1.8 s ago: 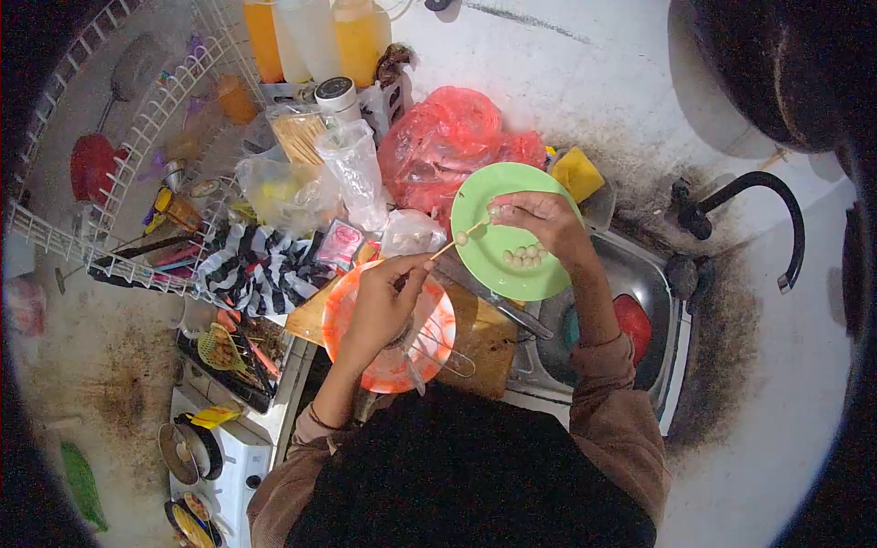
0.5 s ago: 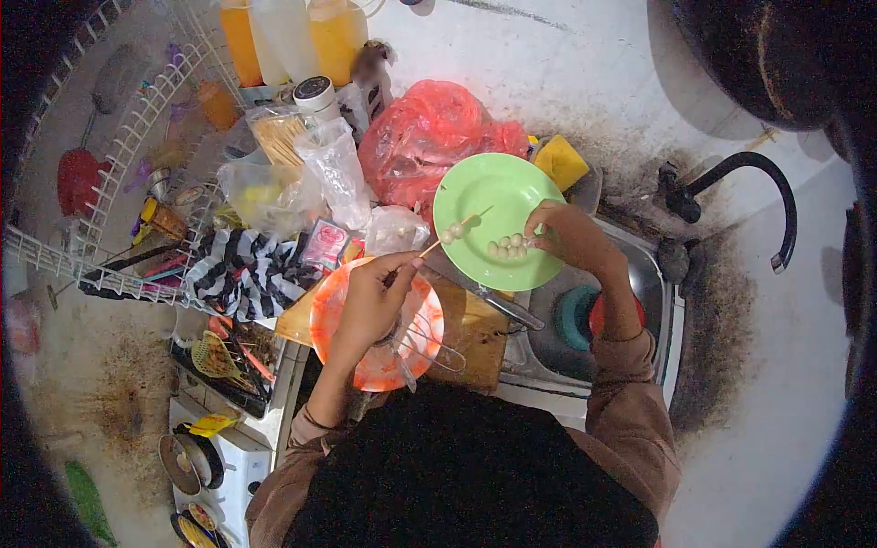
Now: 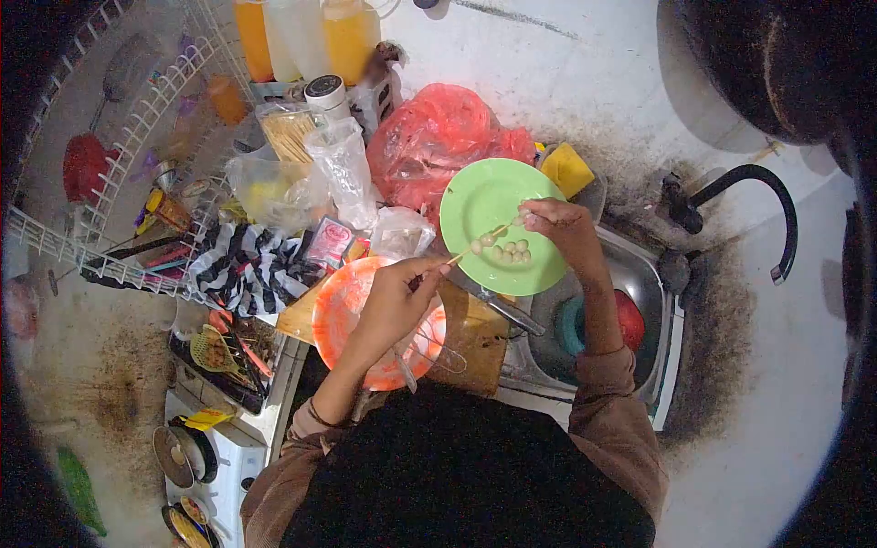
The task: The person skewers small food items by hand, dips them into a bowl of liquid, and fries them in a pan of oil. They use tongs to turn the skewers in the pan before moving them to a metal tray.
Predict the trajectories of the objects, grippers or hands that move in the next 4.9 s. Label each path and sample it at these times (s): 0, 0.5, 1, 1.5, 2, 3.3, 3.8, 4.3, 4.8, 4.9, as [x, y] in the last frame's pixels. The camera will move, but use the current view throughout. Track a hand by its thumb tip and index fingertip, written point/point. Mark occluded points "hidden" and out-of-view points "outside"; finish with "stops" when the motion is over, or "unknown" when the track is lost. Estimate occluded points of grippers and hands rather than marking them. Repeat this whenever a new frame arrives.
small white food ball: [486, 240] [483, 236] [476, 232] [482, 234] [480, 232] [482, 231] [472, 238] [467, 234] [474, 237] [476, 237]
small white food ball: [525, 216] [512, 218] [512, 212] [506, 218] [494, 223] [491, 225] [481, 231] [476, 229] [483, 231] [485, 232]
small white food ball: hidden hidden hidden hidden hidden hidden [532, 225] [512, 207] [513, 215] [512, 215]
right hand: [532, 220]/[527, 203] [519, 219]/[512, 208] [517, 214]/[511, 200] [512, 219]/[504, 208] [502, 224]/[492, 214] [495, 229]/[488, 219] [521, 225]/[523, 219] [513, 208]/[510, 200] [516, 215]/[507, 211] [516, 215]/[507, 212]

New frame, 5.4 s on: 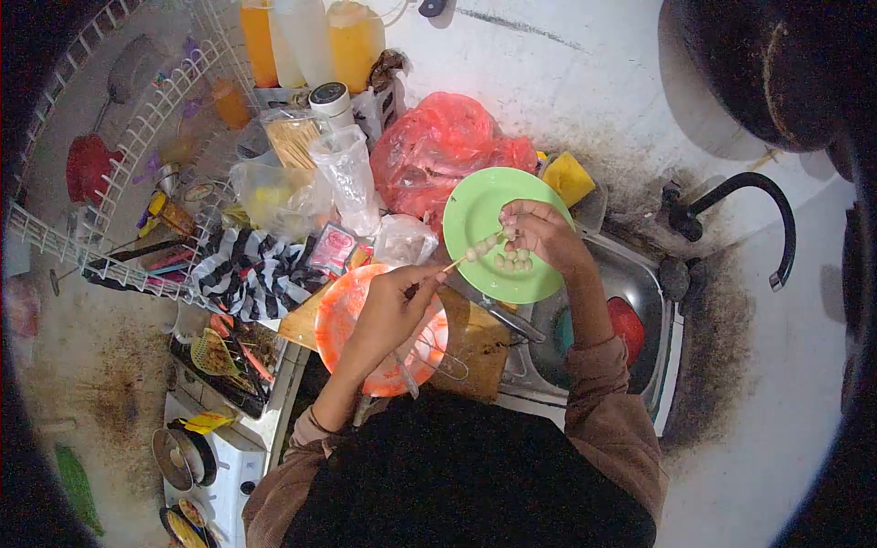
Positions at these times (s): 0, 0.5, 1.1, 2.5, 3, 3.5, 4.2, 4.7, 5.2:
bamboo skewer with white balls: [462, 259] [459, 256] [455, 254] [456, 258] [454, 260] [447, 272] [381, 351] [286, 483] outside
small white food ball: [481, 248] [476, 245] [473, 242] [474, 245] [472, 249] [464, 257] [391, 318] [263, 460] outside
small white food ball: [491, 242] [486, 238] [481, 235] [482, 240] [480, 242] [474, 251] [395, 306] [252, 453] outside
small white food ball: [510, 226] [503, 226] [496, 225] [494, 230] [491, 235] [486, 244] [399, 292] [241, 447] outside
left hand: [435, 281]/[440, 271] [432, 278]/[435, 269] [428, 278]/[432, 269] [429, 280]/[432, 271] [427, 283]/[430, 273] [420, 296]/[423, 283] [369, 376]/[372, 357] [309, 493]/[303, 473] outside
right hand: [514, 217]/[504, 218] [507, 229]/[500, 218] [505, 228]/[497, 217] [502, 232]/[493, 222] [497, 235]/[491, 228] [489, 249]/[478, 240] [415, 343]/[396, 280] [370, 474]/[350, 459] outside

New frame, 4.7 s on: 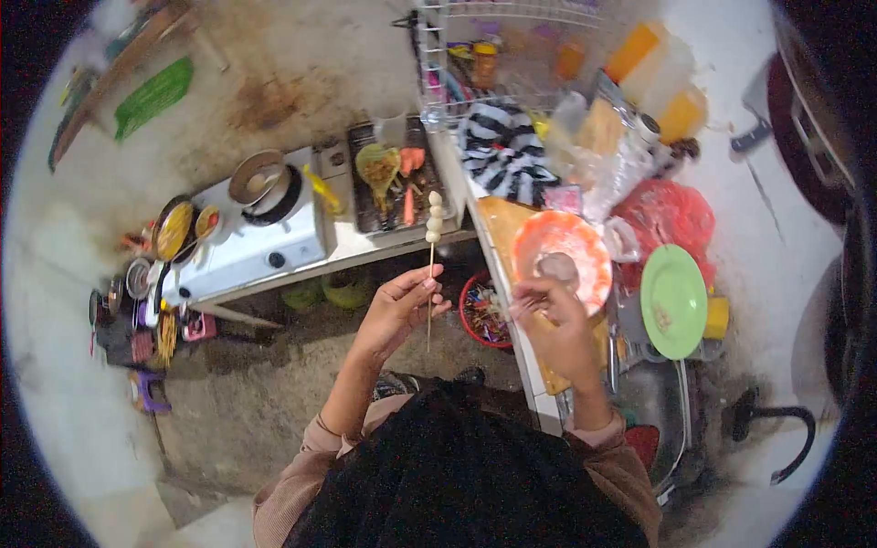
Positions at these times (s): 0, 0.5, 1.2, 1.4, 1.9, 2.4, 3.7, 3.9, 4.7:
bamboo skewer with white balls: [432, 253] [217, 329] [172, 314] [167, 292] [173, 256] [173, 255] [171, 261] stops
small white food ball: [434, 225] [186, 321] hidden hidden hidden hidden hidden hidden hidden
small white food ball: [436, 211] [181, 316] hidden hidden hidden hidden hidden hidden hidden
small white food ball: [436, 199] [177, 310] hidden hidden hidden hidden hidden hidden hidden
left hand: [428, 282]/[438, 269] [208, 349]/[212, 344] [165, 330]/[173, 327] [158, 302]/[163, 302] [167, 266]/[168, 269] [162, 272]/[165, 277] [159, 271]/[168, 278] [152, 279]/[168, 289] [267, 258]/[267, 260]
right hand: [514, 312]/[517, 288] [238, 382]/[238, 373] [187, 337]/[192, 335] [182, 299]/[185, 297] [183, 262]/[188, 262] [173, 268]/[178, 267] [160, 274]/[167, 272] [160, 278]/[167, 275] [317, 245]/[330, 237]

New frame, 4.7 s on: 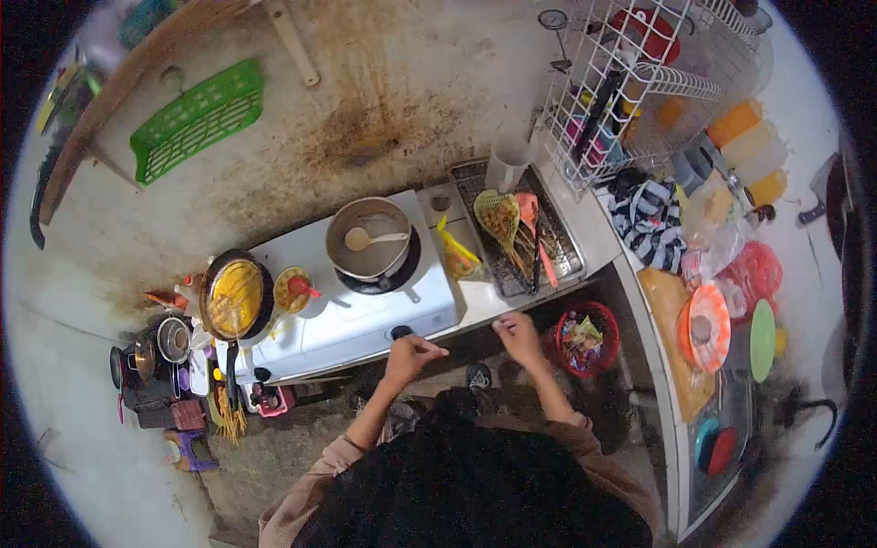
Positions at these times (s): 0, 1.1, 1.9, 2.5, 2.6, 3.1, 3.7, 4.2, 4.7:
metal tongs with black handles: [534, 253] [536, 252] [230, 316] [215, 292] [216, 287] [214, 261] [204, 276] [215, 283] [225, 265]
bunch of golden fried skewers: [230, 292] [230, 292] [230, 292] [221, 304] [220, 303] [211, 307] [204, 311] [205, 309] [209, 305]
left hand: [440, 353]/[434, 354] [397, 439]/[398, 444] [330, 470]/[338, 474] [344, 467]/[352, 471] [339, 466]/[348, 470] stops
right hand: [491, 328]/[501, 316] [559, 299]/[571, 261] [252, 316]/[242, 288] [229, 285]/[217, 273] [226, 274]/[221, 266] [223, 249]/[231, 243] [219, 261]/[202, 250] [227, 269]/[214, 260] [229, 250]/[238, 250]

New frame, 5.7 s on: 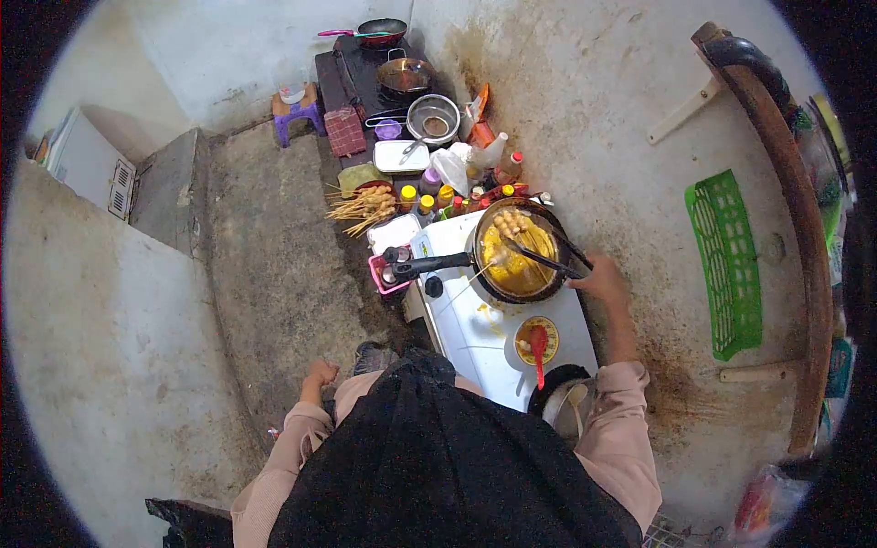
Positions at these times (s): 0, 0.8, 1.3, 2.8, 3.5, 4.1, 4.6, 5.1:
metal tongs with black handles: [551, 252] [545, 247] [558, 245] [563, 242] [563, 254] [568, 272] [568, 280] [566, 284]
bunch of golden fried skewers: [518, 234] [518, 236] [530, 234] [539, 233] [542, 242] [544, 253] stops
left hand: [337, 367]/[335, 377] [336, 369]/[333, 377] [337, 367]/[335, 376] [336, 364]/[336, 372] [331, 364]/[330, 371] [326, 362]/[323, 372] stops
right hand: [573, 286]/[584, 261] [562, 278]/[571, 259] [574, 274]/[583, 260] [580, 274]/[587, 255] [577, 289]/[586, 272] [576, 305]/[594, 292] [572, 311]/[586, 298] [573, 315]/[592, 302]

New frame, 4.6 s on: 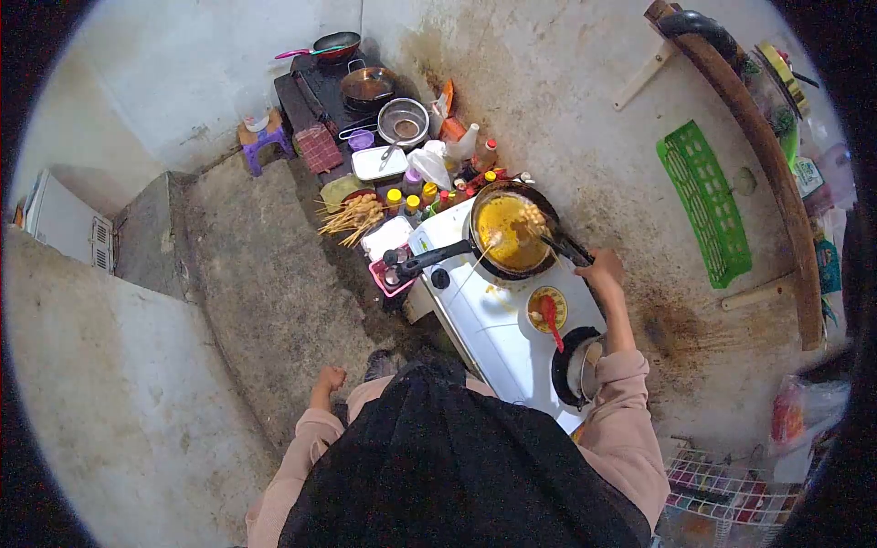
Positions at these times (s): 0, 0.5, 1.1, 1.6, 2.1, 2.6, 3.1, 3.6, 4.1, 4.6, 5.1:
metal tongs with black handles: [566, 245] [565, 249] [661, 337] [640, 498] [627, 474] [613, 488] [638, 440] [565, 298] [523, 246] stops
bunch of golden fried skewers: [536, 226] [534, 230] [640, 307] [645, 478] [619, 465] [619, 465] hidden hidden hidden hidden hidden
left hand: [342, 371]/[344, 380] [343, 373]/[342, 381] [366, 367]/[357, 364] [424, 397]/[417, 390] [420, 418]/[417, 418] [416, 417]/[411, 415] [439, 365]/[440, 370] [467, 272]/[476, 280] [467, 266]/[475, 273] [465, 267]/[471, 274] [472, 271]/[475, 278]
right hand: [576, 273]/[585, 258] [578, 276]/[592, 261] [657, 379]/[656, 379] [623, 520]/[626, 519] [613, 491]/[615, 494] [589, 505]/[593, 507] [608, 478]/[625, 471] [568, 335]/[576, 335] [532, 280]/[534, 297] stops

